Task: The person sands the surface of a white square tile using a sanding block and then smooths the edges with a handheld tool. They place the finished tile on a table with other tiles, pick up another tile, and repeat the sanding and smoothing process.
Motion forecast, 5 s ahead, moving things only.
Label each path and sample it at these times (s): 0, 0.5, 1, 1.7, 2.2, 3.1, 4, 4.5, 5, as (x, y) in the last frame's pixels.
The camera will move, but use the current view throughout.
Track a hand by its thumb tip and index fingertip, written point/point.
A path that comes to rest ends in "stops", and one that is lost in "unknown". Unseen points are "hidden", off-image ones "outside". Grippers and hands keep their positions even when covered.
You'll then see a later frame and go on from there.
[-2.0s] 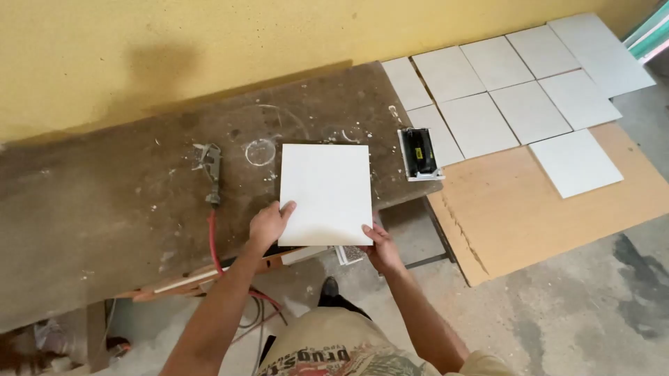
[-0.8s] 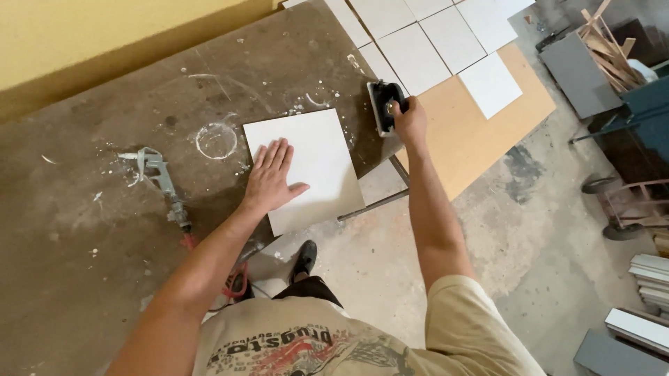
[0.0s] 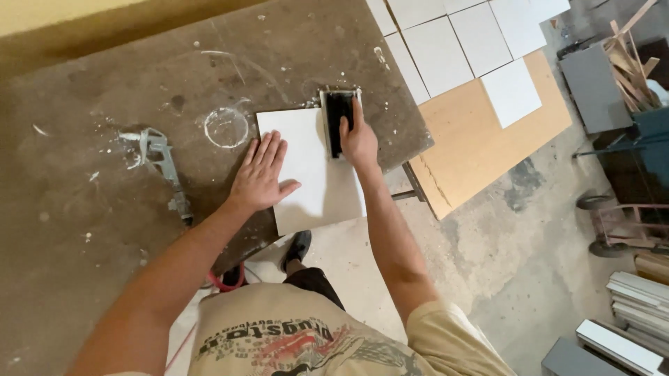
black sanding block: (342, 123) (321, 142) (313, 167) (344, 129) (304, 131) (348, 119) (313, 201) (305, 156) (395, 126)
left hand: (300, 186)/(284, 143) (293, 177)/(282, 143) (288, 174)/(282, 141) (287, 174)/(279, 141) (289, 173)/(281, 140) (289, 172)/(281, 138) (286, 173)/(280, 139) (286, 172)/(279, 138) (294, 172)/(280, 136)
right hand: (345, 120)/(355, 99) (322, 139)/(331, 116) (312, 167)/(321, 144) (343, 124)/(357, 107) (305, 128)/(314, 105) (353, 116)/(363, 96) (315, 204)/(325, 182) (305, 155)/(314, 131) (399, 118)/(412, 107)

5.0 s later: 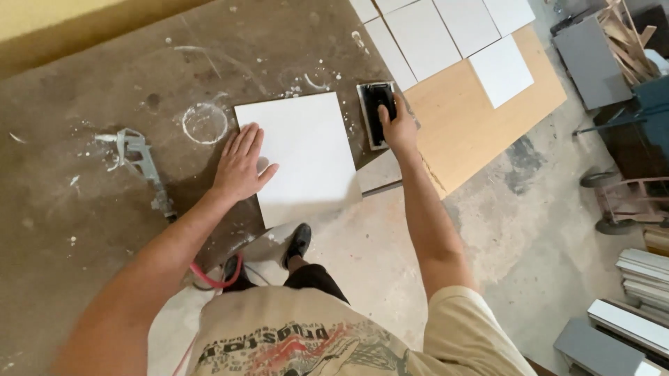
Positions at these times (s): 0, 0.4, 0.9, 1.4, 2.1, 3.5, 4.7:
white square tile: (299, 158) (297, 160) (315, 169) (296, 162) (300, 161) (299, 162) (296, 165)
black sanding block: (378, 114) (380, 117) (380, 117) (380, 117) (341, 193) (316, 158) (325, 118)
left hand: (279, 167)/(262, 132) (301, 118)/(291, 101) (274, 207)/(277, 220) (283, 213)/(312, 222) (281, 198)/(262, 142) (277, 199)/(260, 141) (277, 202)/(260, 144)
right hand: (381, 106)/(395, 94) (326, 219)/(330, 205) (315, 116)/(324, 97) (261, 126)/(259, 107) (344, 200)/(353, 181) (318, 161)/(329, 140) (329, 116)/(338, 100)

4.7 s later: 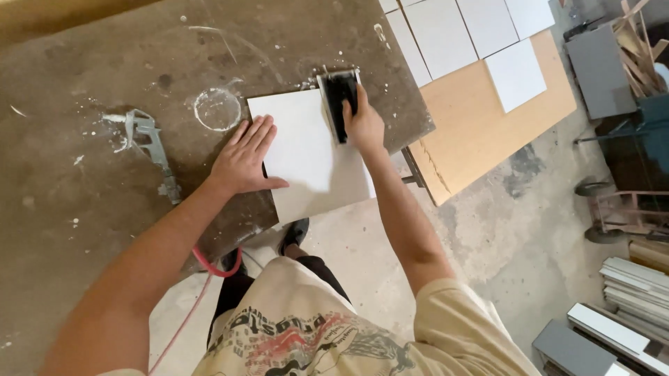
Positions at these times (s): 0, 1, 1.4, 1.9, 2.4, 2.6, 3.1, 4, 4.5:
black sanding block: (342, 104) (347, 193) (345, 163) (340, 98) (286, 97) (321, 117) (352, 92) (272, 134) (272, 124)
left hand: (289, 189)/(274, 128) (290, 187)/(276, 125) (291, 187)/(275, 124) (290, 186)/(273, 122) (289, 177)/(258, 134) (286, 178)/(253, 136) (290, 179)/(258, 137) (291, 224)/(253, 181) (291, 220)/(252, 180)
right hand: (347, 102)/(357, 86) (347, 193)/(360, 181) (345, 164)/(359, 150) (340, 95)/(354, 81) (285, 95)/(295, 75) (321, 115)/(331, 97) (354, 88)/(367, 74) (270, 135)/(278, 113) (270, 126)/(280, 105)

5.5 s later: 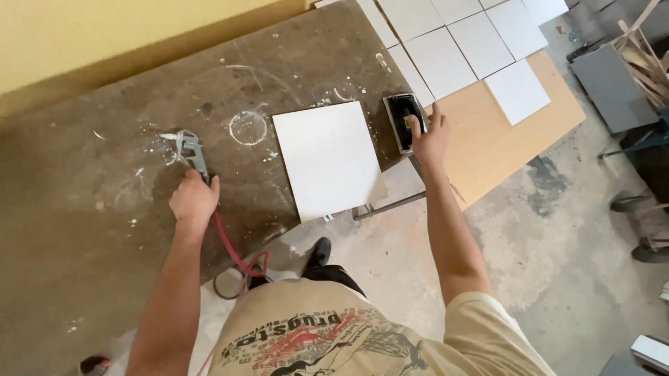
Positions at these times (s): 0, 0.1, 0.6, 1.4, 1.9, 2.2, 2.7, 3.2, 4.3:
gray air blow gun with red hose: (193, 157) (199, 156) (383, 216) (363, 204) (360, 178) (368, 169) (382, 155) (393, 137) (403, 208)
left hand: (218, 179)/(197, 181) (220, 177)/(209, 185) (348, 255)/(338, 256) (330, 181)/(320, 149) (345, 190)/(337, 149) (354, 183)/(343, 140) (346, 140)/(330, 106) (372, 149)/(370, 111) (376, 229)/(385, 194)
right hand: (412, 116)/(433, 104) (401, 139)/(406, 133) (383, 208)/(366, 212) (356, 205)/(366, 208) (354, 179)/(359, 193) (362, 171)/(368, 180) (377, 153)/(380, 164) (386, 136)/(390, 146) (394, 208)/(400, 218)

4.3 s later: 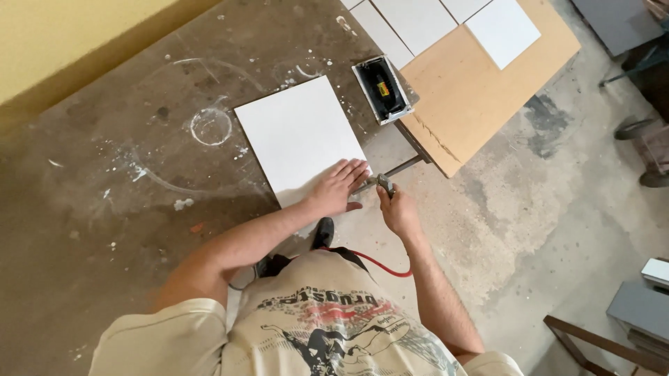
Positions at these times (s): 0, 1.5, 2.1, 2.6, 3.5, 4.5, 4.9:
white square tile: (303, 141) (303, 141) (303, 141) (303, 141) (303, 141) (298, 135) outside
gray air blow gun with red hose: (386, 186) (389, 161) (362, 150) (367, 184) (243, 184) (141, 202) (141, 202)
left hand: (363, 210)/(368, 172) (383, 183)/(369, 144) (356, 129)/(342, 93) (314, 165)/(288, 134) (266, 234)/(257, 229) (161, 320)/(200, 277) outside
right hand: (377, 188)/(386, 196) (383, 162)/(388, 171) (353, 153)/(365, 158) (360, 186)/(367, 198) (231, 172)/(213, 195) (358, 157)/(347, 151) outside

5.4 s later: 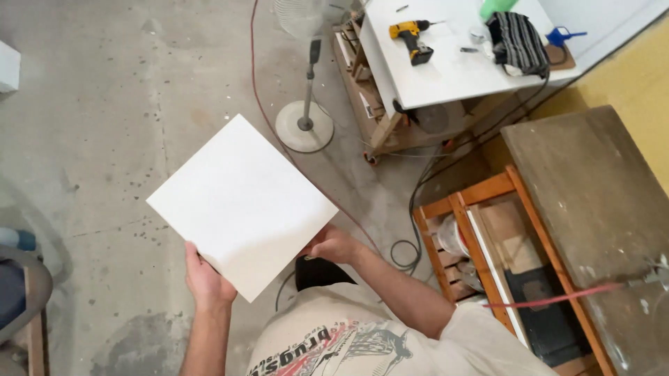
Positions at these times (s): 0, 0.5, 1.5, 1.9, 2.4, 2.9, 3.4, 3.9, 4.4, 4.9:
white square tile: (243, 207) (149, 44) outside outside outside outside stops
small dark drill bit: (401, 8) (401, 8) (401, 8) (401, 8) (401, 8) (401, 8) (401, 8) (453, 36) (452, 50) (452, 50)
left hand: (187, 250)/(204, 240) (83, 48)/(111, 48) outside outside outside outside outside outside outside outside
right hand: (308, 258)/(296, 228) (197, 102)/(189, 77) outside outside outside outside outside (445, 33)/(447, 35) outside outside

